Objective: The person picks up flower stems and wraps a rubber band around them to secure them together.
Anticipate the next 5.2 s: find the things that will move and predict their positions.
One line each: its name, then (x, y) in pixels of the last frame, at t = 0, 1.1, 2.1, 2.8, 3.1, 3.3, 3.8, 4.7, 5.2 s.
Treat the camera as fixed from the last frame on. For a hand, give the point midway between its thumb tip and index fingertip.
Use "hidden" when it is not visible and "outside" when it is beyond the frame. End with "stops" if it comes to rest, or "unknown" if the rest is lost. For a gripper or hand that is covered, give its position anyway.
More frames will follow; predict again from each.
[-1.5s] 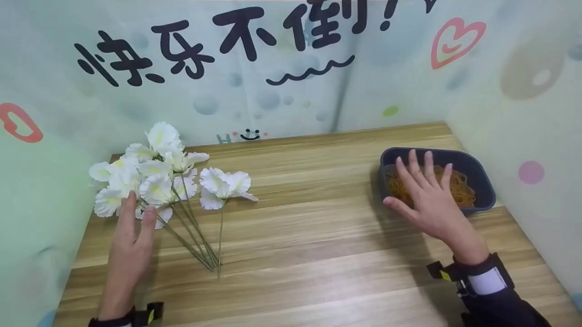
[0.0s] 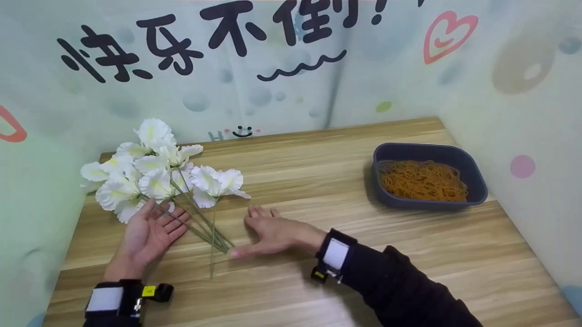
bunch of white artificial flowers: (162, 186) (166, 179) (152, 178) (169, 174) (168, 176) (165, 176) (163, 178) (157, 179) (152, 181)
left hand: (158, 194) (199, 183) (199, 178) (212, 178) (211, 177) (208, 178) (207, 183) (203, 182) (198, 183)
right hand: (238, 226) (224, 213) (252, 222) (266, 230) (264, 232) (263, 232) (264, 232) (261, 234) (278, 222)

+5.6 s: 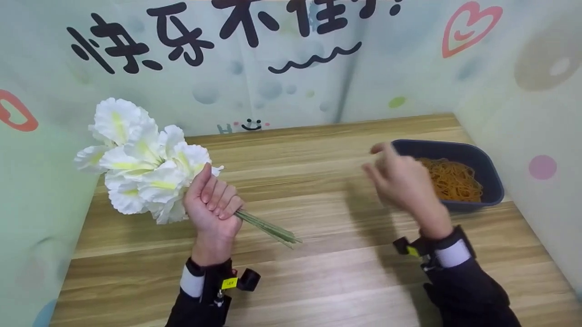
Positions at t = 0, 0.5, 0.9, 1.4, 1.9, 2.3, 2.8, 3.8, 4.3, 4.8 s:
bunch of white artificial flowers: (161, 174) (160, 173) (161, 173) (165, 172) (164, 173) (164, 173) (155, 173) (174, 177) stops
orange rubber band: hidden hidden hidden hidden hidden (412, 164) (406, 160) (338, 178) (319, 196) (323, 206)
left hand: (205, 176) (204, 177) (207, 176) (209, 177) (209, 177) (209, 178) (201, 172) (216, 163) stops
right hand: (365, 154) (412, 158) (409, 170) (411, 169) (418, 161) (422, 156) (417, 152) (340, 180) (328, 194) (328, 200)

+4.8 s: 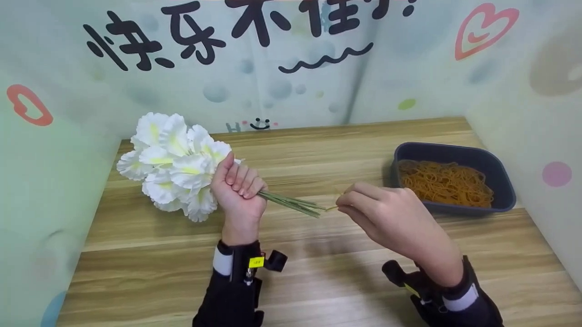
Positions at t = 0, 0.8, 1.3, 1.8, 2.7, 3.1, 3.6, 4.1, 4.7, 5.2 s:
bunch of white artificial flowers: (187, 171) (192, 170) (194, 170) (194, 170) (195, 170) (197, 170) (204, 168) (213, 167) (231, 163) (235, 162)
orange rubber band: (331, 206) (331, 210) (333, 213) (339, 211) (344, 205) (340, 205) (331, 205) (327, 207) (330, 216) (324, 215)
left hand: (229, 162) (234, 162) (236, 162) (237, 163) (238, 163) (240, 163) (248, 164) (258, 167) (276, 171) (279, 173)
right hand: (336, 201) (335, 207) (336, 207) (344, 205) (352, 202) (346, 203) (333, 203) (330, 202) (329, 200) (322, 196)

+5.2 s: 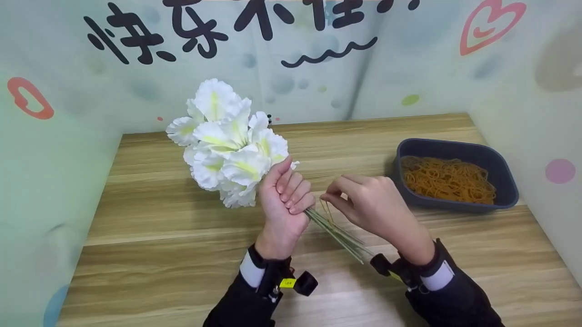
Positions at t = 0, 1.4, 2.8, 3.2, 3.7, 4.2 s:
bunch of white artificial flowers: (237, 157) (223, 154) (223, 155) (194, 163) (180, 168) (175, 171)
orange rubber band: (326, 211) (303, 219) (303, 220) (289, 215) (285, 214) (283, 212)
left hand: (282, 168) (266, 164) (265, 164) (239, 165) (219, 165) (217, 165)
right hand: (324, 192) (314, 207) (306, 200) (290, 217) (284, 229) (292, 230)

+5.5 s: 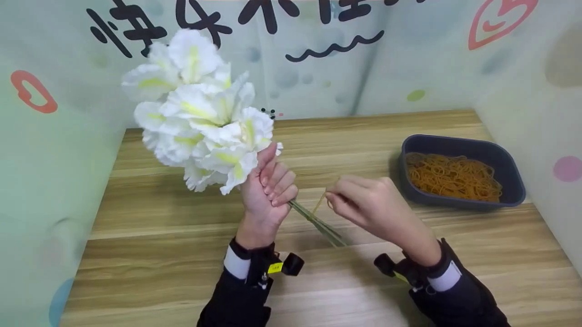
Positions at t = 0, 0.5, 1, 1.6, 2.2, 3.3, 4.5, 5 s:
bunch of white artificial flowers: (215, 131) (217, 140) (194, 154) (177, 161) (159, 166) (182, 143) (218, 133) (196, 149)
orange rubber band: (317, 205) (308, 208) (297, 206) (291, 207) (290, 206) (310, 204) (332, 206) (311, 207)
left hand: (264, 156) (257, 156) (237, 159) (221, 160) (213, 161) (244, 156) (263, 160) (240, 163)
right hand: (326, 191) (310, 195) (293, 214) (290, 226) (290, 232) (326, 197) (358, 169) (313, 184)

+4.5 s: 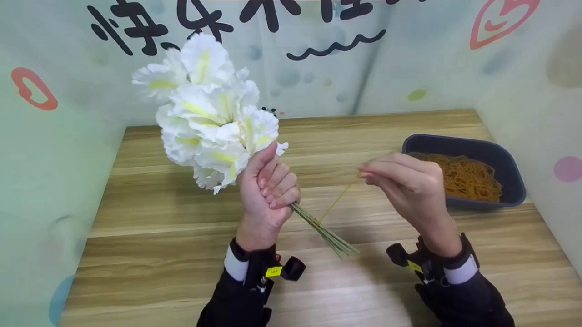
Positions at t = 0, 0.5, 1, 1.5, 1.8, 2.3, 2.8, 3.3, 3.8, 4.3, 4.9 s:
bunch of white artificial flowers: (219, 131) (197, 147) (173, 158) (164, 161) (161, 162) (165, 158) (183, 147) (222, 139) (200, 150) (170, 164) (151, 167)
orange rubber band: (333, 204) (312, 206) (291, 205) (281, 204) (283, 203) (293, 198) (305, 202) (324, 213) (316, 207) (293, 196) (279, 199)
left hand: (264, 158) (241, 161) (218, 160) (205, 160) (205, 160) (217, 158) (234, 156) (263, 162) (247, 163) (216, 163) (198, 163)
right hand: (359, 167) (314, 183) (284, 219) (281, 227) (288, 226) (307, 211) (326, 188) (330, 178) (313, 183) (291, 196) (280, 218)

